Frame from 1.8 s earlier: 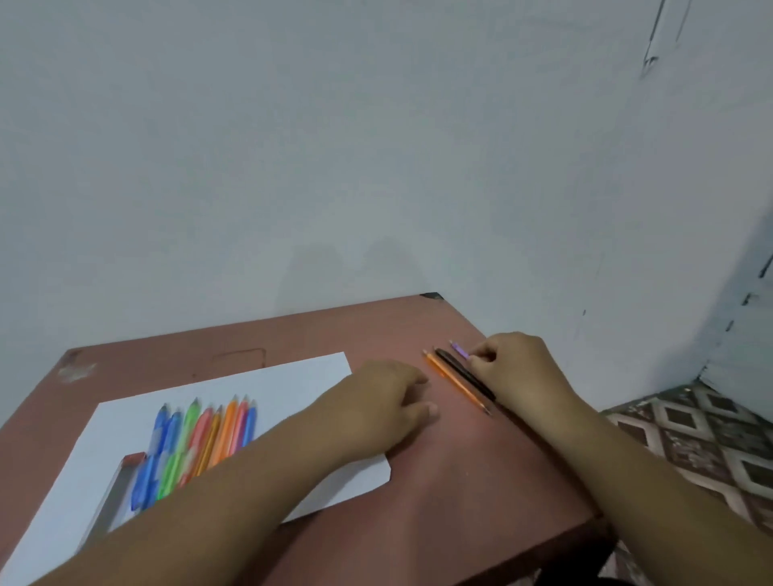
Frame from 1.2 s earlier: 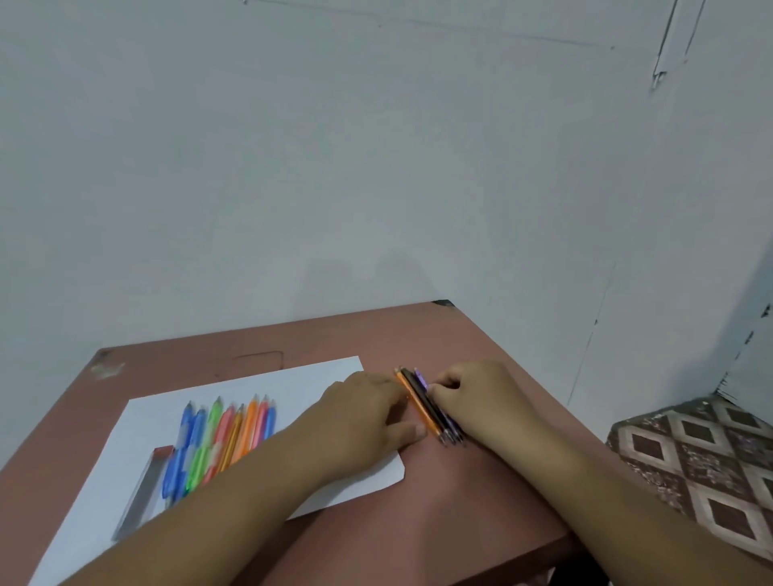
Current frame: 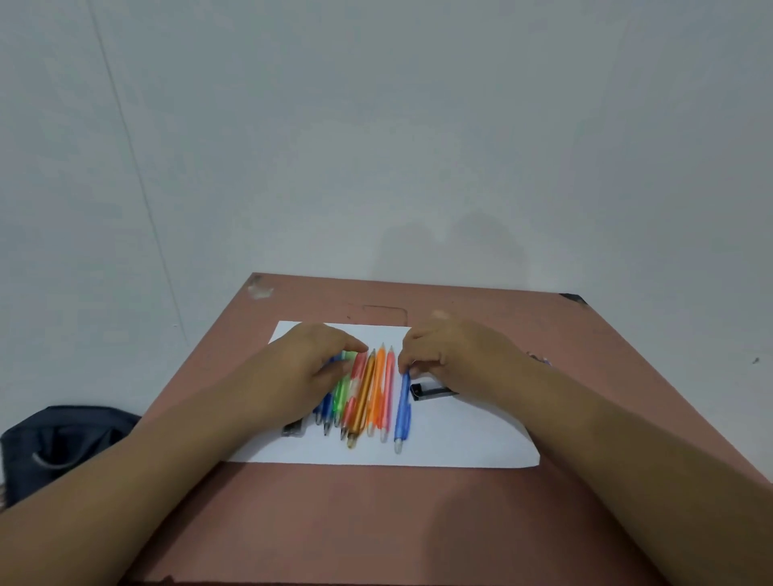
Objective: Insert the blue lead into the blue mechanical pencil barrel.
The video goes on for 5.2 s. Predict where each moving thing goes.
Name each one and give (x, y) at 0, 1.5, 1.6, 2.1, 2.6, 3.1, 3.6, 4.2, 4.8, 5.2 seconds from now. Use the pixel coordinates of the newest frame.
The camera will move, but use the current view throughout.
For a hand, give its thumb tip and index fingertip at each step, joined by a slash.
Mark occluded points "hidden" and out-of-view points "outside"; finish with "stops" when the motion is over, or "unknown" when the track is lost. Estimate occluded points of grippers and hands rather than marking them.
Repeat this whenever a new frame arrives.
blue mechanical pencil: (403, 408) (381, 299) (376, 301) (368, 306) (370, 307) (368, 307) (370, 309) (399, 306) (402, 322) (428, 320)
small clear pencil cap: (399, 446) (427, 283) (429, 293) (425, 315) (422, 334) stops
tiny white pencil eraser: hidden (412, 291) (406, 293) (402, 302) (405, 306) (422, 304) (430, 341) stops
left hand: (351, 356)/(371, 341) (384, 303)/(388, 309) (379, 305)/(382, 308) (375, 307)/(379, 308) (379, 312)/(383, 313) (378, 310)/(383, 308) (372, 310)/(383, 302) (387, 308)/(401, 295) (371, 318)/(380, 316) (375, 308)/(376, 301)
right hand: (409, 374)/(399, 370) (436, 278)/(429, 277) (437, 288)/(429, 287) (424, 329)/(409, 307) (416, 311)/(409, 307) (427, 303)/(425, 312) (436, 338)/(431, 343) (427, 308)/(417, 308) (442, 326)/(434, 328) (433, 338)/(432, 327)

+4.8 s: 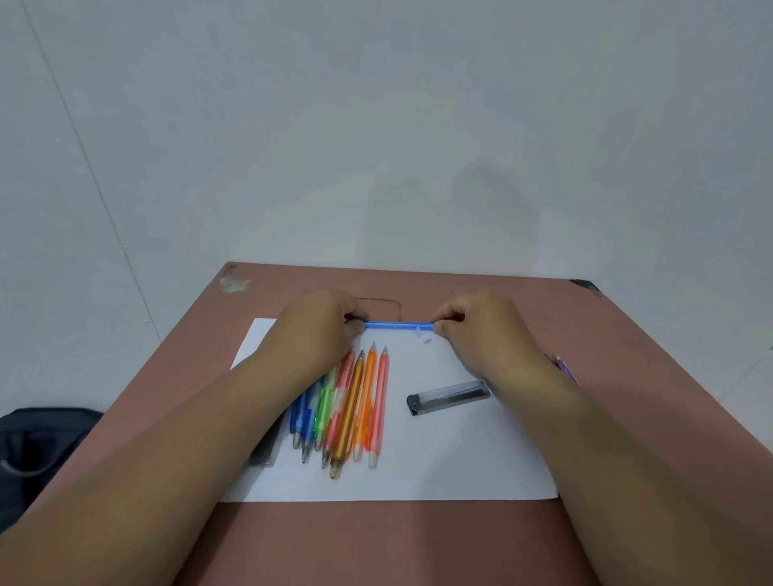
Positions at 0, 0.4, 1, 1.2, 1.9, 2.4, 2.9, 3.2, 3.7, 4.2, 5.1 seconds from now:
blue-labelled pencil lead case: (448, 396) (448, 396) (427, 349) (428, 340) (416, 338) (433, 314) (435, 302) (433, 305) (435, 290) (426, 293) (450, 282)
left hand: (360, 314)/(370, 311) (364, 303)/(365, 294) (395, 325)/(406, 310) (392, 322)/(404, 305) (378, 298)/(398, 303) (389, 302)/(411, 298) (384, 307)/(404, 300) (384, 313)/(400, 306) (379, 286)/(403, 309) (377, 286)/(409, 316) (353, 268)/(365, 283)
right hand: (441, 322)/(432, 324) (431, 339)/(430, 325) (418, 356)/(418, 337) (411, 341)/(414, 326) (405, 342)/(405, 325) (435, 324)/(412, 307) (442, 312)/(417, 285) (445, 313)/(417, 293) (454, 296)/(432, 235) (455, 291)/(423, 232) (465, 297)/(440, 262)

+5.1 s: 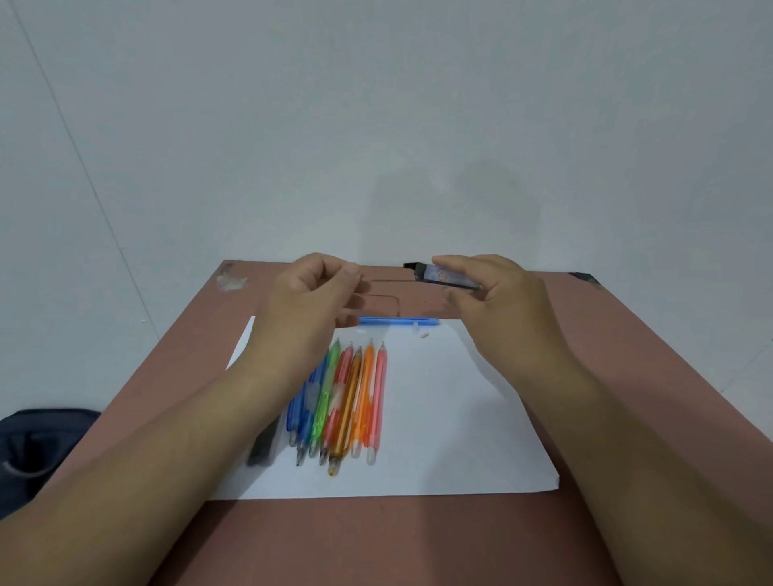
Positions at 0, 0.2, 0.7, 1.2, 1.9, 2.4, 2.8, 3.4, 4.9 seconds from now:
blue-labelled pencil lead case: (448, 277) (449, 277) (445, 283) (441, 285) (441, 287) (433, 290) (424, 289) (418, 298) (450, 423)
thin pencil lead: (389, 280) (391, 277) (388, 275) (385, 274) (365, 248) (366, 249) (367, 257) (369, 259) (400, 298)
left hand: (349, 264)/(362, 279) (361, 271)/(365, 280) (362, 264)/(366, 269) (347, 256)/(354, 261) (321, 240)/(331, 248) (322, 241)/(334, 247) (329, 247)/(341, 245) (338, 249)/(345, 244) (387, 288)/(391, 287)
right hand: (463, 291)/(437, 257) (458, 292)/(435, 257) (445, 295)/(423, 263) (437, 298)/(428, 276) (431, 289)/(440, 269) (423, 299)/(426, 277) (417, 302)/(417, 258) (408, 309)/(414, 242) (405, 310)/(405, 304)

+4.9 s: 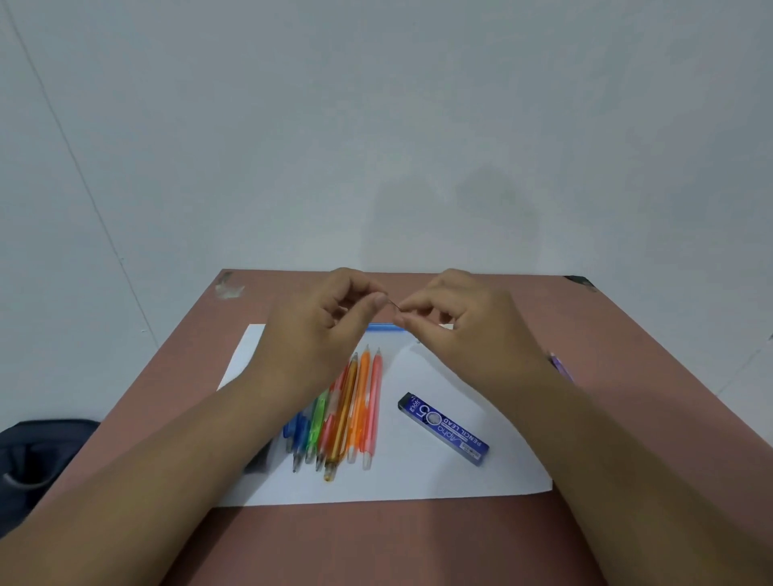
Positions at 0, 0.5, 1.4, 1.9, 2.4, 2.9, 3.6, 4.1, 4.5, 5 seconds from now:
blue mechanical pencil: (384, 327) (384, 327) (347, 289) (358, 286) (358, 288) (360, 289) (363, 292) (372, 290) (362, 279) (356, 277)
thin pencil lead: (394, 304) (425, 286) (436, 261) (403, 267) (420, 270) (420, 270) (412, 274) hidden hidden hidden
left hand: (380, 295)/(384, 293) (376, 304)/(377, 305) (332, 290)/(345, 289) (341, 288)/(354, 280) (339, 290)/(356, 280) (341, 292)/(358, 282) (342, 294)/(362, 285) (357, 298)/(376, 292) (355, 297)/(362, 291) (349, 292)/(363, 275)
right hand: (399, 315)/(399, 310) (426, 298)/(425, 302) (419, 283)/(417, 274) (406, 294)/(398, 268) (412, 289)/(393, 264) (408, 290)/(398, 263) (406, 284)/(404, 265) (407, 290)/(408, 259) (426, 312)/(420, 301) (427, 332)/(417, 332)

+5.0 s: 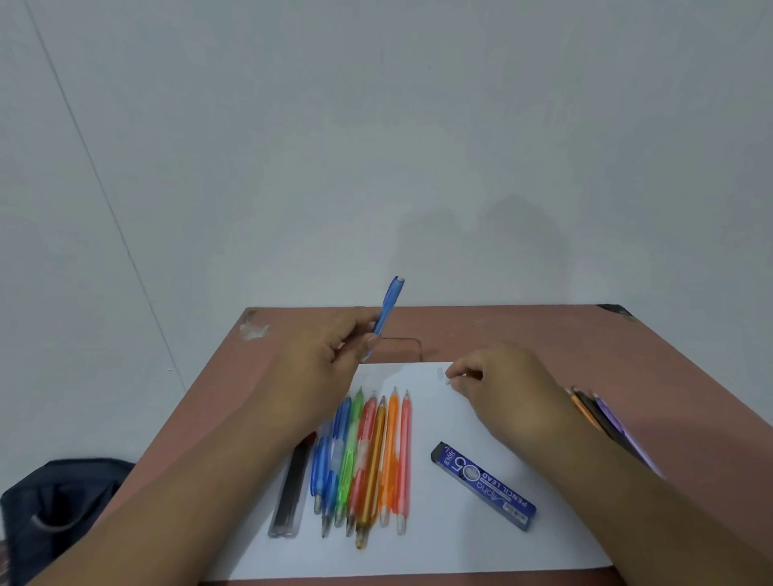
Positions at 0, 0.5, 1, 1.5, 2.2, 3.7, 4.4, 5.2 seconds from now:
blue mechanical pencil: (382, 319) (376, 327) (384, 333) (377, 338) (376, 338) (398, 336) (527, 333) (527, 339)
small clear pencil cap: (441, 375) (441, 375) (441, 375) (441, 375) hidden hidden (592, 297) (593, 300)
tiny white pencil eraser: (449, 382) (450, 343) (446, 330) (439, 351) (438, 339) hidden hidden hidden
left hand: (375, 335)/(389, 317) (357, 337)/(384, 311) (354, 339)/(383, 320) (349, 342)/(378, 323) (354, 345)/(379, 323) (378, 348)/(399, 323) (429, 329)/(463, 379) (416, 327)/(474, 385)
right hand: (456, 372)/(446, 372) (457, 340)/(457, 348) (456, 334)/(449, 329) (454, 353)/(439, 353) (442, 369)/(435, 350) (453, 321)/(440, 318) (583, 285)/(569, 316) (583, 296)/(577, 322)

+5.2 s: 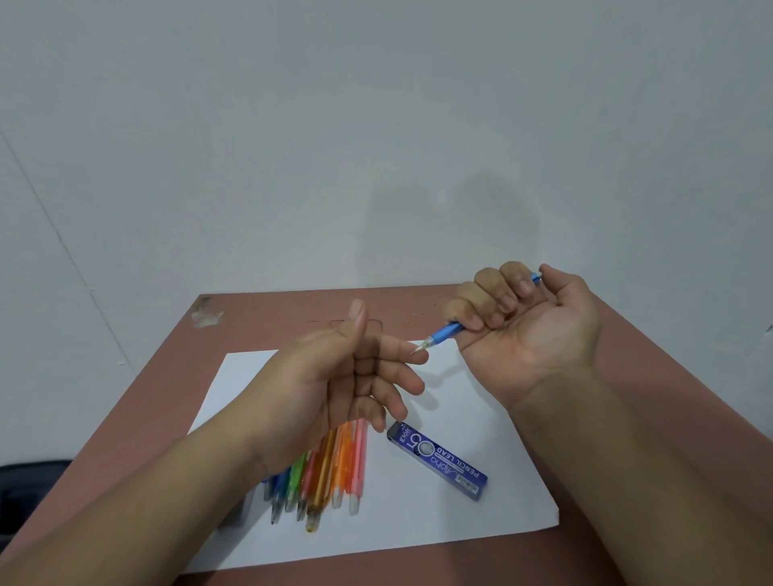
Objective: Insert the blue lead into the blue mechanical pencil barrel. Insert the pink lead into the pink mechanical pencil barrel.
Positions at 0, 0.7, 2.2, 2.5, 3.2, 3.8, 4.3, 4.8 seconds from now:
purple mechanical pencil: (572, 401) (572, 401) (572, 401) (572, 401) (572, 401) (555, 419) hidden hidden
blue mechanical pencil: (479, 313) (480, 312) (467, 313) (441, 285) (621, 412) (580, 423) (563, 400) (545, 377)
small clear pencil cap: (540, 271) (541, 273) (527, 275) (480, 223) hidden hidden hidden hidden
orange mechanical pencil: (544, 396) (544, 396) (544, 396) (544, 396) (544, 396) (527, 416) hidden hidden
black mechanical pencil: (559, 402) (559, 402) (559, 402) (559, 402) (559, 402) (540, 416) hidden hidden
left hand: (363, 304)/(426, 361) (363, 303)/(426, 363) (400, 351)/(411, 368) (395, 354)/(398, 375) (575, 442)/(554, 399) (577, 454)/(550, 401) (326, 357)/(334, 342) (307, 370)/(326, 359)
right hand: (532, 268)/(525, 295) (535, 264)/(525, 294) (523, 261)/(509, 292) (431, 271)/(405, 265) (603, 393)/(600, 397) (580, 396)/(595, 437) (433, 382)/(404, 378) (370, 412)/(357, 403)

